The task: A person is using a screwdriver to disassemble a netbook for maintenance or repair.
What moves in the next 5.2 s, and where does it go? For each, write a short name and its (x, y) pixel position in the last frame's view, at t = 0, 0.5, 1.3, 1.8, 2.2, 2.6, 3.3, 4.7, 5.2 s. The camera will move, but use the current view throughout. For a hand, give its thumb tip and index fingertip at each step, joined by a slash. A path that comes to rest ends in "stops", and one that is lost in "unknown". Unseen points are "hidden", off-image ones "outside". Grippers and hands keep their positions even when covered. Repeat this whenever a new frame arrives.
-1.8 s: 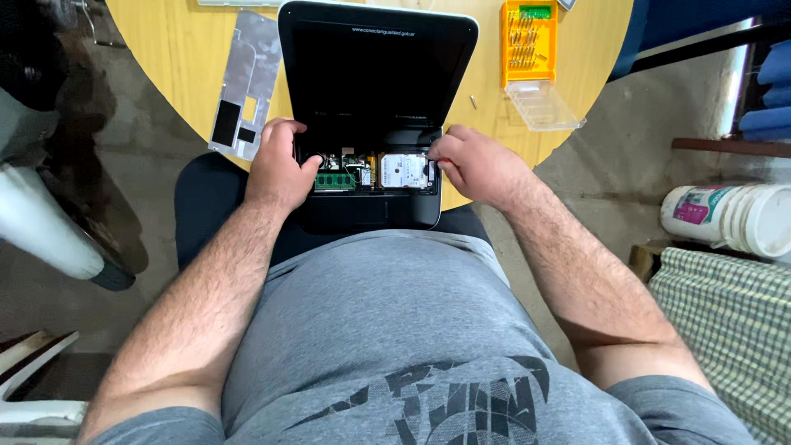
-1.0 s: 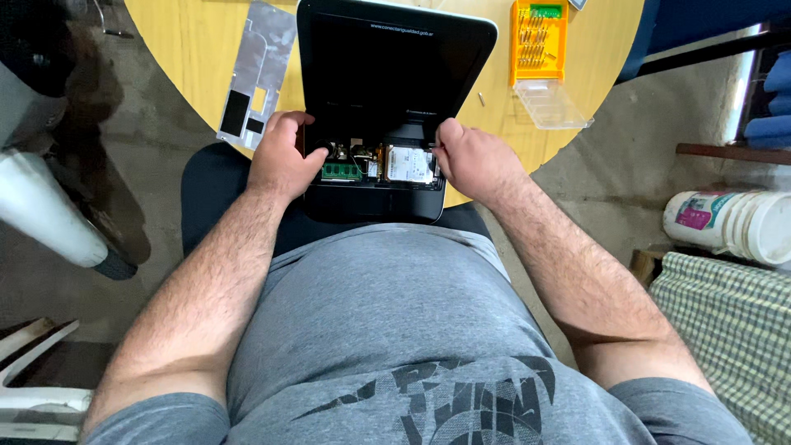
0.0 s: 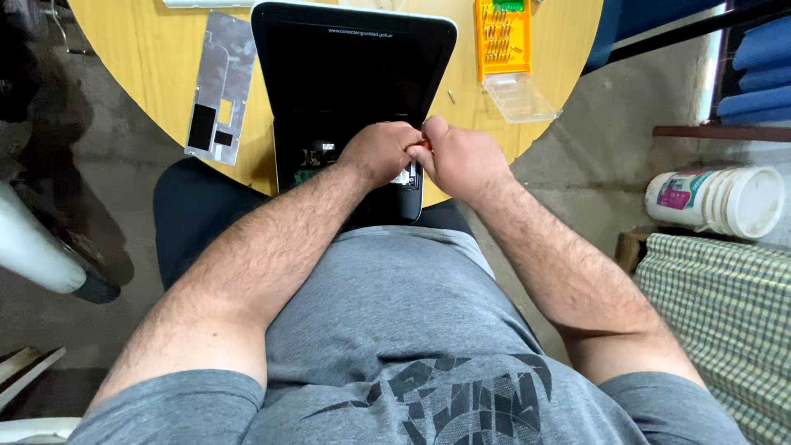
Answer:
orange and red screwdriver: (426, 145) hidden hidden (463, 175) (482, 245) (480, 269) (463, 214) (497, 78) (414, 212)
left hand: (420, 150)/(412, 155) (405, 154)/(407, 152) (411, 163)/(413, 150) (430, 174)/(435, 171) (461, 231)/(464, 226) (460, 261)/(467, 258) (453, 205)/(456, 202) (417, 180)/(419, 171) (406, 201)/(405, 201)
right hand: (412, 153)/(433, 139) (420, 160)/(420, 145) (422, 161)/(421, 152) (468, 185)/(484, 181) (469, 265)/(492, 249) (465, 278)/(475, 258) (447, 211)/(442, 206) (483, 90)/(479, 78) (407, 219)/(410, 206)

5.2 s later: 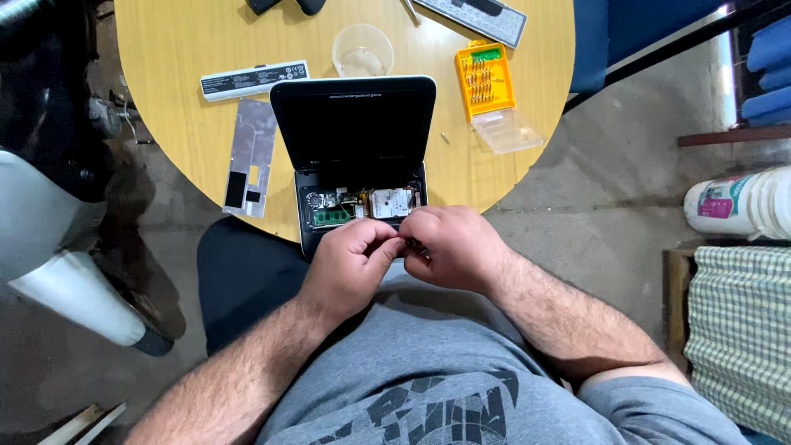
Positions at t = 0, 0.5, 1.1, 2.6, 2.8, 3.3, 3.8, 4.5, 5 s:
orange and red screwdriver: (414, 246) (412, 246) (417, 252) (444, 190) (443, 188) (439, 190) (425, 191) (421, 189) (422, 184)
left hand: (400, 236)/(401, 236) (397, 240)/(399, 246) (403, 244)/(404, 251) (335, 229)/(327, 215) stops
right hand: (409, 253)/(411, 241) (410, 255)/(404, 252) (412, 261)/(403, 248) (439, 197)/(444, 184) (438, 193)/(442, 182) (436, 196)/(438, 187) (427, 194)/(428, 187) (424, 191)/(425, 182) (421, 187)/(425, 174)

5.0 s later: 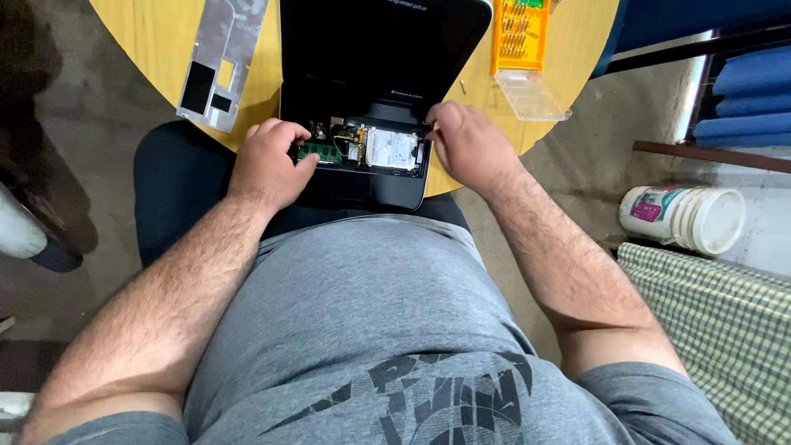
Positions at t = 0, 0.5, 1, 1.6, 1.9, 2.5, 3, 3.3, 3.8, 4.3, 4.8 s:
right hand: (429, 135)/(436, 121) (440, 141)/(445, 131) (440, 143)/(443, 136) (433, 135)/(440, 129) (424, 138)/(433, 129) (430, 131)/(443, 121) (422, 134)/(444, 125) (431, 145)/(438, 133) (428, 138)/(437, 132) (435, 145)/(440, 137) (431, 158)/(439, 148)

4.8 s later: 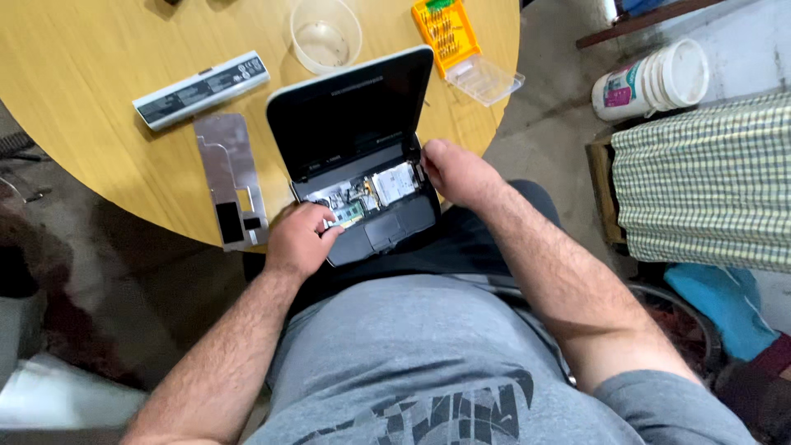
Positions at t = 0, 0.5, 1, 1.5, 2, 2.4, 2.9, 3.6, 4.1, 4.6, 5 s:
orange and red screwdriver: hidden hidden hidden hidden (436, 169) (444, 169) (449, 190) (443, 194) (439, 189) (440, 190) (433, 184)
left hand: (340, 232)/(332, 222) (335, 233)/(328, 226) (334, 235)/(329, 229) (327, 230)/(325, 216) (339, 235)/(332, 222) (395, 196)/(390, 183) (403, 199)/(392, 201) (404, 203)/(395, 202) (402, 208)/(396, 203) (433, 194)/(423, 191) (436, 193)/(426, 189)
right hand: (429, 174)/(431, 164) (427, 159)/(434, 151) (420, 161)/(424, 154) (426, 163)/(433, 158) (429, 174)/(430, 163) (440, 175)/(437, 165) (443, 195)/(442, 188) (438, 199)/(439, 193) (434, 194)/(437, 185) (430, 197)/(433, 182) (440, 183)/(446, 180)

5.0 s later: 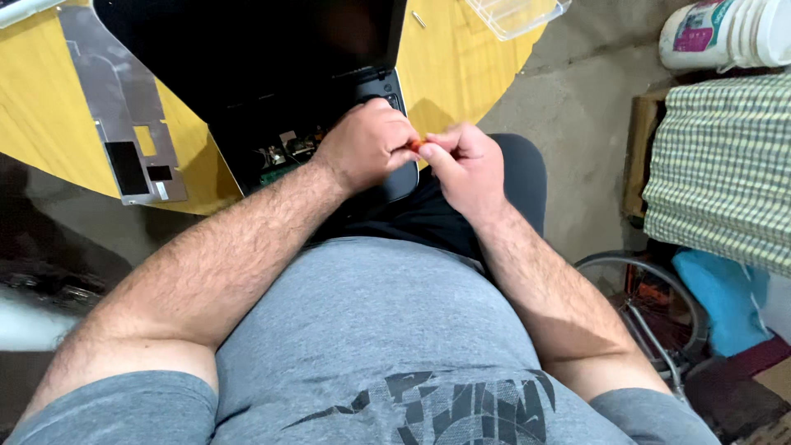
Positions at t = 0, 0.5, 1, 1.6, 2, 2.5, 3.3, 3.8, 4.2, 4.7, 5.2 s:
black and white netbook: (303, 96) (307, 94) (304, 72) (301, 72) (303, 69) (301, 69) (303, 71) (294, 68) (304, 73) stops
left hand: (420, 157)/(409, 150) (404, 145)/(402, 152) (402, 161)/(397, 152) (364, 219)/(396, 133) (373, 211)/(397, 118) (378, 177)/(388, 104) (382, 176)/(387, 108) (349, 184)/(342, 170) (344, 205)/(337, 183) stops
right hand: (424, 148)/(434, 144) (422, 136)/(417, 137) (409, 150)/(409, 136) (413, 168)/(417, 152) (419, 160)/(423, 150) (418, 160)/(426, 154) (416, 160)/(423, 157) (407, 158)/(418, 150) (405, 159)/(408, 145) (408, 160)/(418, 148) (408, 157)/(423, 148)

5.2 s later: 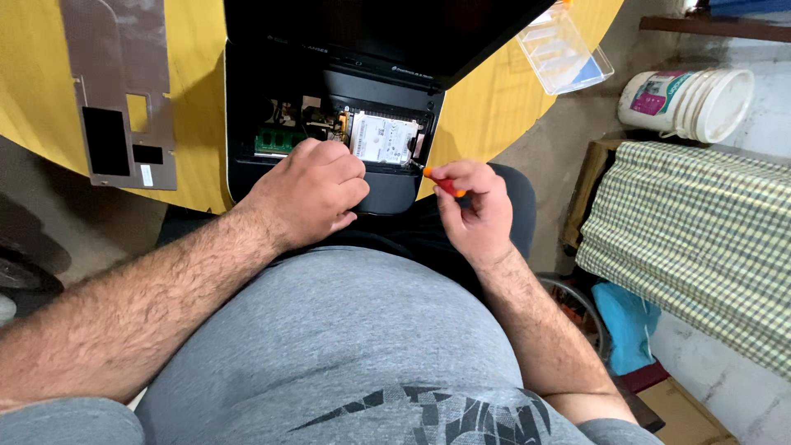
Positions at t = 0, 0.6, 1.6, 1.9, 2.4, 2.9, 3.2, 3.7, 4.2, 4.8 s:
orange and red screwdriver: (441, 180) (430, 176) (447, 174) (437, 166) (434, 164) (436, 163) (449, 166) (463, 193) (438, 186) (431, 171)
yellow screwdriver bit case with clear lid: (549, 25) (549, 25) (549, 25) (549, 25) (549, 25) (549, 25) (549, 25) (549, 25) outside (498, 16)
left hand: (351, 216)/(351, 192) (350, 215)/(349, 193) (436, 174)/(426, 174) (432, 174)/(424, 162) (419, 162)/(422, 162) (419, 161)/(416, 159) (428, 155)/(420, 157) (425, 191)/(422, 190) (401, 187)/(400, 190) (395, 172)/(395, 182)
right hand: (435, 188)/(453, 184) (436, 199)/(437, 181) (459, 179)/(430, 174) (436, 176)/(444, 159) (449, 180)/(436, 174) (459, 179)/(448, 174) (444, 175)/(451, 168) (472, 193)/(478, 185) (621, 85)/(591, 82) (530, 129)/(539, 125)

